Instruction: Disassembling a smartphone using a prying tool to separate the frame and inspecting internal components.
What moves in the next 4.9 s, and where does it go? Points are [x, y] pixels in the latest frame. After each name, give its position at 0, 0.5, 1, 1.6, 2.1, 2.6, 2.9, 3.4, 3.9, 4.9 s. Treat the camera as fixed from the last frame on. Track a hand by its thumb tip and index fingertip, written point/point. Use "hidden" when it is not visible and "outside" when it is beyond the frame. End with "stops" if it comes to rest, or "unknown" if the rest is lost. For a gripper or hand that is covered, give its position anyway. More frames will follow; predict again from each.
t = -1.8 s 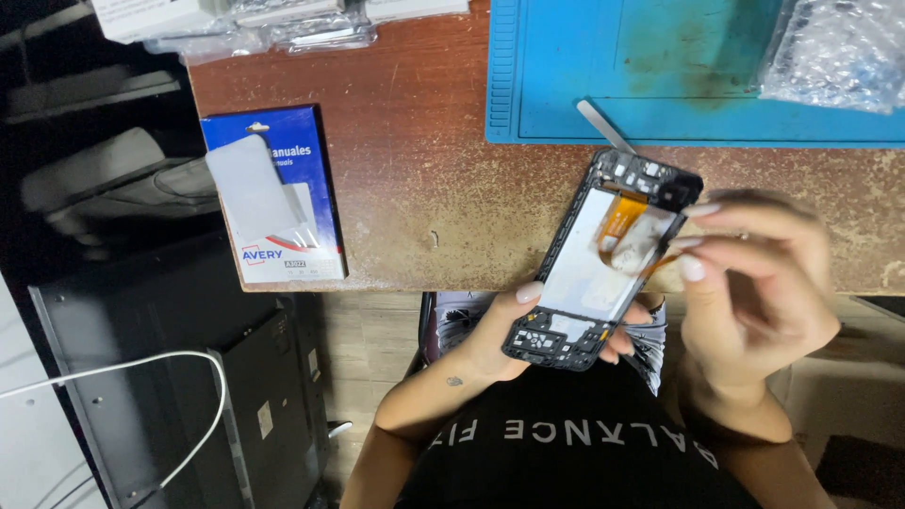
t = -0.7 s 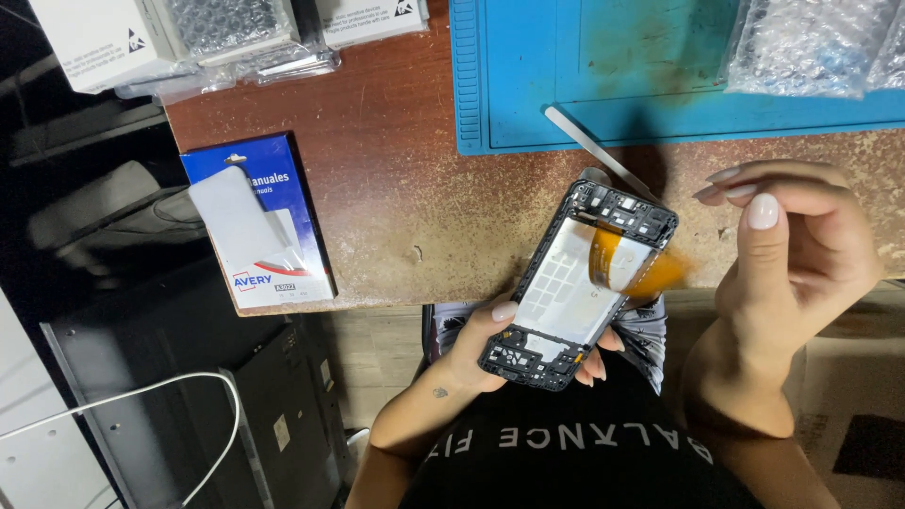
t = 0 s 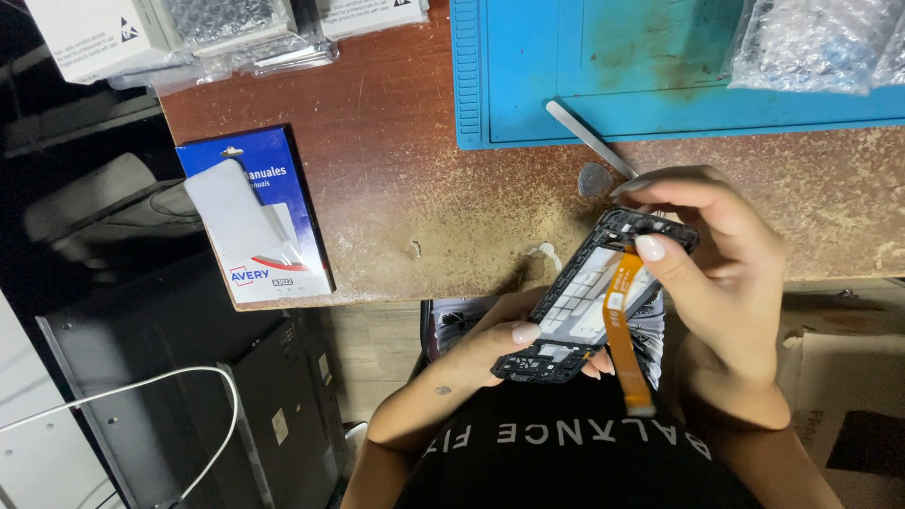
opened black smartphone with orange flex cable: [594, 297] [583, 289] [574, 284] [563, 245] [511, 238] [447, 241] [405, 234] [461, 254] [493, 284] [472, 269]
gray prying pick: [595, 180] [595, 180] [595, 180] [595, 180] [595, 180] [595, 180] [595, 180] [595, 180] [592, 190] [567, 295]
left hand: [537, 333]/[601, 314] [528, 324]/[600, 280] [536, 316]/[597, 285] [487, 306]/[547, 268] [484, 246]/[457, 217] [490, 256]/[464, 210] [446, 228]/[426, 207] [482, 246]/[485, 245] [488, 265]/[498, 286] [484, 281]/[495, 296]
right hand: [639, 235]/[642, 194] [597, 260]/[631, 206] [562, 302]/[627, 189] [604, 228]/[641, 203] [583, 247]/[562, 222] [505, 340]/[521, 333] [625, 206]/[625, 197] [582, 197]/[593, 164] [579, 193]/[607, 179] [560, 307]/[554, 326]

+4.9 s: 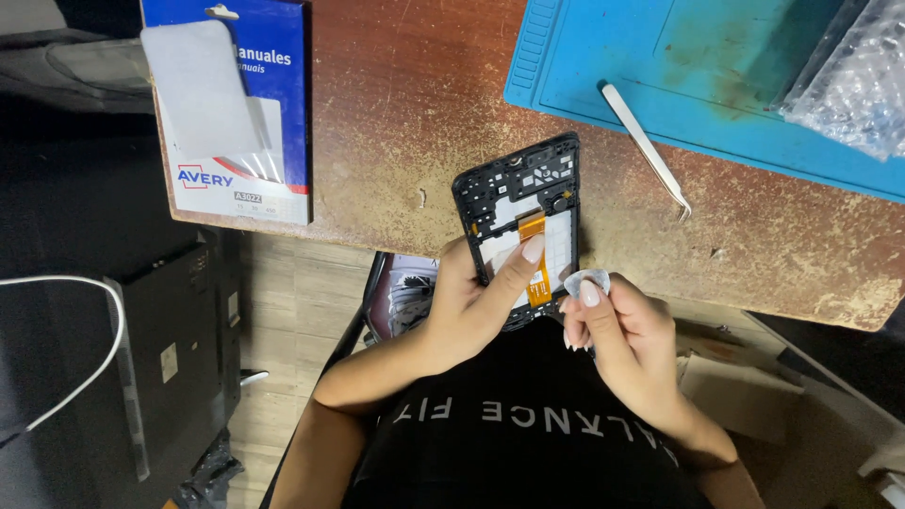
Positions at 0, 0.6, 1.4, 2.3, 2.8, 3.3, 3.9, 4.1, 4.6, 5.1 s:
opened black smartphone with orange flex cable: [523, 233] [517, 249] [512, 275] [515, 288] [509, 285] [513, 292] [513, 289] [513, 290] [514, 279] [518, 281]
left hand: [538, 249]/[537, 267] [551, 259]/[548, 268] [549, 277]/[551, 247] [525, 290]/[521, 237] [518, 286]/[521, 235] [519, 295]/[529, 250] [514, 291]/[512, 247] [514, 293]/[517, 246] [515, 281]/[513, 231] [536, 285]/[537, 242]
right hand: [588, 293]/[568, 311] [579, 280]/[565, 291] [572, 290]/[567, 311] [585, 292]/[558, 320] [589, 290]/[567, 319] [582, 287]/[561, 316] [586, 288]/[564, 318] [582, 288]/[560, 318] [586, 289]/[564, 319] [584, 283]/[554, 311]

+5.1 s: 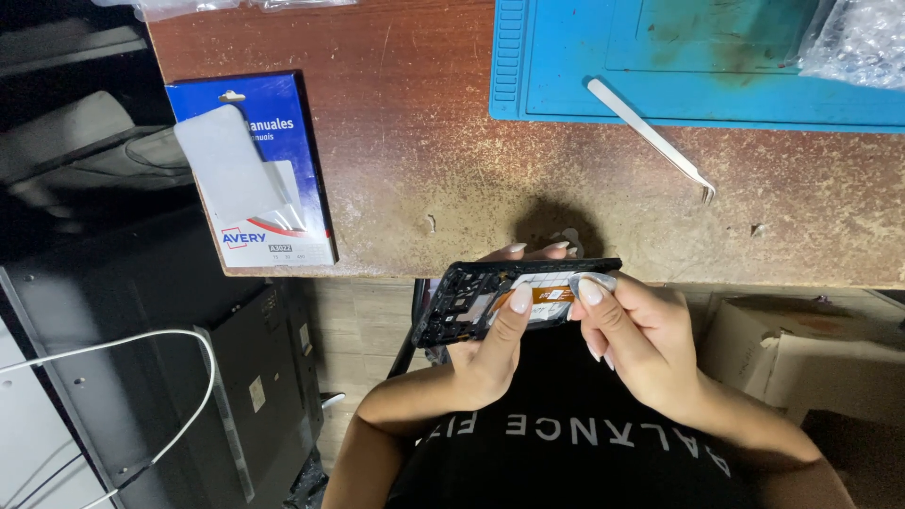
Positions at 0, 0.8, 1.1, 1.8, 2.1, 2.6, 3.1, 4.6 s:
opened black smartphone with orange flex cable: [518, 298] [521, 296] [542, 325] [570, 324] [572, 326] [577, 329] [580, 328] [586, 321]
gray prying pick: [591, 284] [630, 346] [594, 344] [604, 372] [605, 372] [622, 326] [616, 333] [609, 337]
left hand: [536, 300]/[531, 258] [539, 291]/[557, 268] [558, 317]/[565, 304] [575, 329]/[595, 312] [577, 329]/[597, 304] [582, 334]/[595, 328] [584, 333]/[582, 335] [602, 338]/[599, 328]
right hand: [593, 288]/[570, 319] [630, 341]/[641, 328] [603, 359]/[618, 361] [625, 389]/[622, 380] [632, 390]/[620, 376] [634, 338]/[645, 338] [642, 349]/[641, 338] [641, 354]/[655, 356]

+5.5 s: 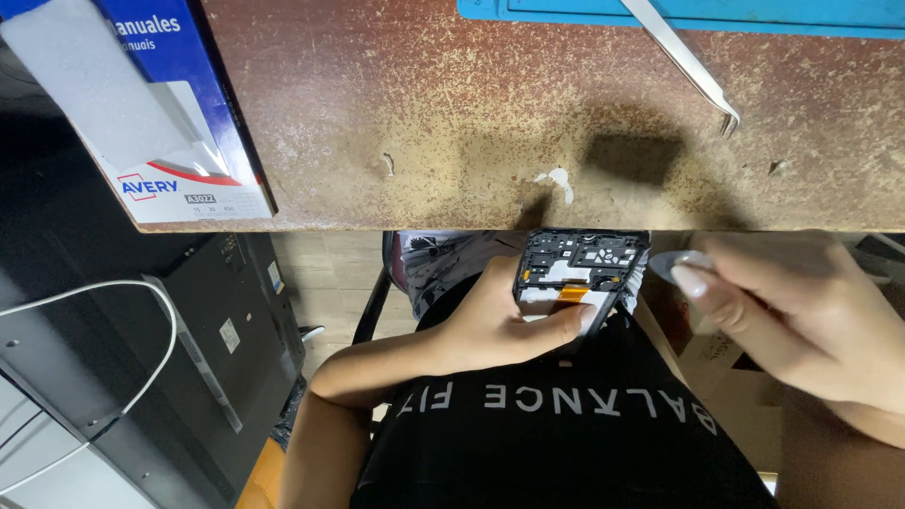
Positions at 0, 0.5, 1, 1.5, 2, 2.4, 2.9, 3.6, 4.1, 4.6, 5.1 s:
opened black smartphone with orange flex cable: [577, 283] [556, 278] [544, 277] [541, 274] [534, 261] [542, 264] [529, 280] [521, 287] [531, 301] [517, 294] [522, 297]
gray prying pick: [676, 266] [667, 276] [633, 281] [622, 272] [619, 258] [623, 254] [621, 281] [600, 320] stops
left hand: [595, 313]/[598, 303] [579, 303]/[583, 289] [569, 295]/[584, 271] [578, 284]/[592, 271] [569, 275]/[582, 244] [576, 276]/[590, 246] [551, 273]/[559, 241] [547, 287]/[552, 261] [559, 315]/[562, 275] [549, 297]/[548, 259] [556, 299]/[552, 257]
right hand: [688, 288]/[711, 319] [666, 297]/[694, 314] [642, 302]/[639, 299] [628, 295]/[605, 291] [624, 282]/[609, 282] [628, 273]/[628, 293] [625, 296]/[606, 301] [597, 325]/[628, 339] [632, 251]/[635, 283] [602, 332]/[604, 347] [599, 330]/[606, 346]

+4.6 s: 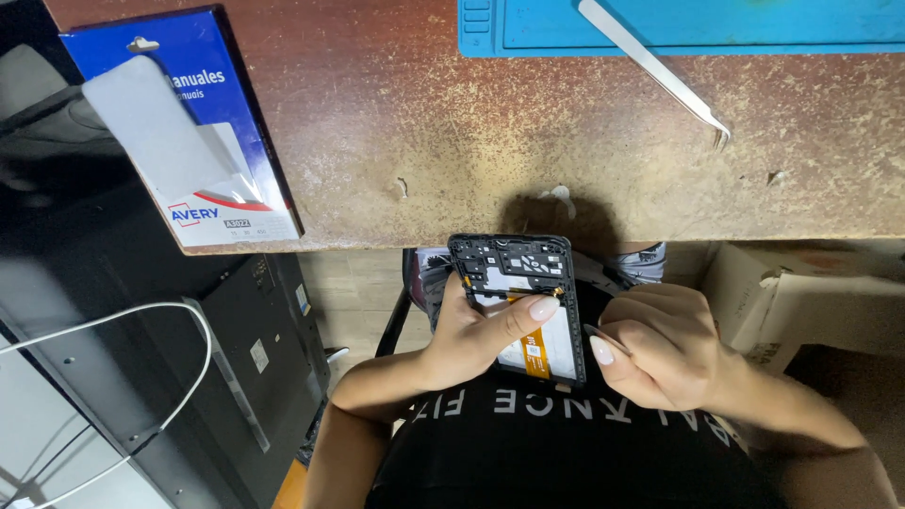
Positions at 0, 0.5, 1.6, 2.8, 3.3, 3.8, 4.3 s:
opened black smartphone with orange flex cable: [522, 304] [525, 306] [534, 316] [536, 320] [543, 331] [542, 327] [550, 321]
gray prying pick: [600, 334] [600, 333] [612, 336] [614, 346] [658, 250] [624, 339] [630, 273]
left hand: [551, 306]/[550, 270] [557, 307]/[553, 268] [568, 319]/[574, 296] [570, 325]/[571, 309] [575, 338]/[586, 309] [578, 334]/[586, 303] [579, 324]/[589, 296]
right hand: [600, 336]/[606, 353] [597, 335]/[608, 352] [605, 344]/[625, 346] [611, 353]/[620, 346] [658, 260]/[655, 273] [619, 337]/[615, 354] [623, 271]/[623, 284]

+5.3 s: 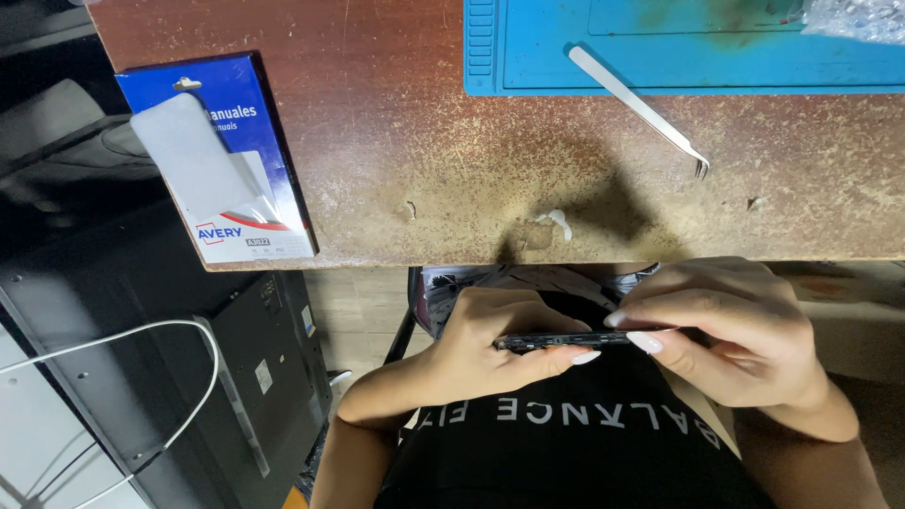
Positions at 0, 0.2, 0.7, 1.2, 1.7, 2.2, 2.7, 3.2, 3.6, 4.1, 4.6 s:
opened black smartphone with orange flex cable: [566, 341] [561, 343] [559, 347] [562, 346] [561, 349] [568, 342] [560, 356] [569, 324] [525, 273] [500, 279] [487, 275]
gray prying pick: [645, 331] [632, 335] [647, 339] [638, 342] hidden hidden hidden [631, 250] [617, 288] [608, 363] [602, 347]
left hand: [586, 354]/[583, 331] [583, 359]/[577, 336] [575, 370]/[575, 344] [580, 374]/[571, 355] [598, 365]/[567, 356] [593, 361]/[581, 351] [600, 378]/[594, 365] [525, 354]/[552, 275] [501, 277]/[520, 235] [497, 277]/[509, 251] [505, 276]/[503, 265]
right hand: [640, 334]/[626, 319] [632, 345]/[620, 326] [656, 351]/[634, 338] [645, 355]/[647, 347] [594, 342]/[608, 336] [630, 343]/[643, 336] [580, 335]/[597, 342] [638, 264]/[634, 255] [632, 305]/[622, 291] [605, 373]/[606, 374] [600, 358]/[598, 361]

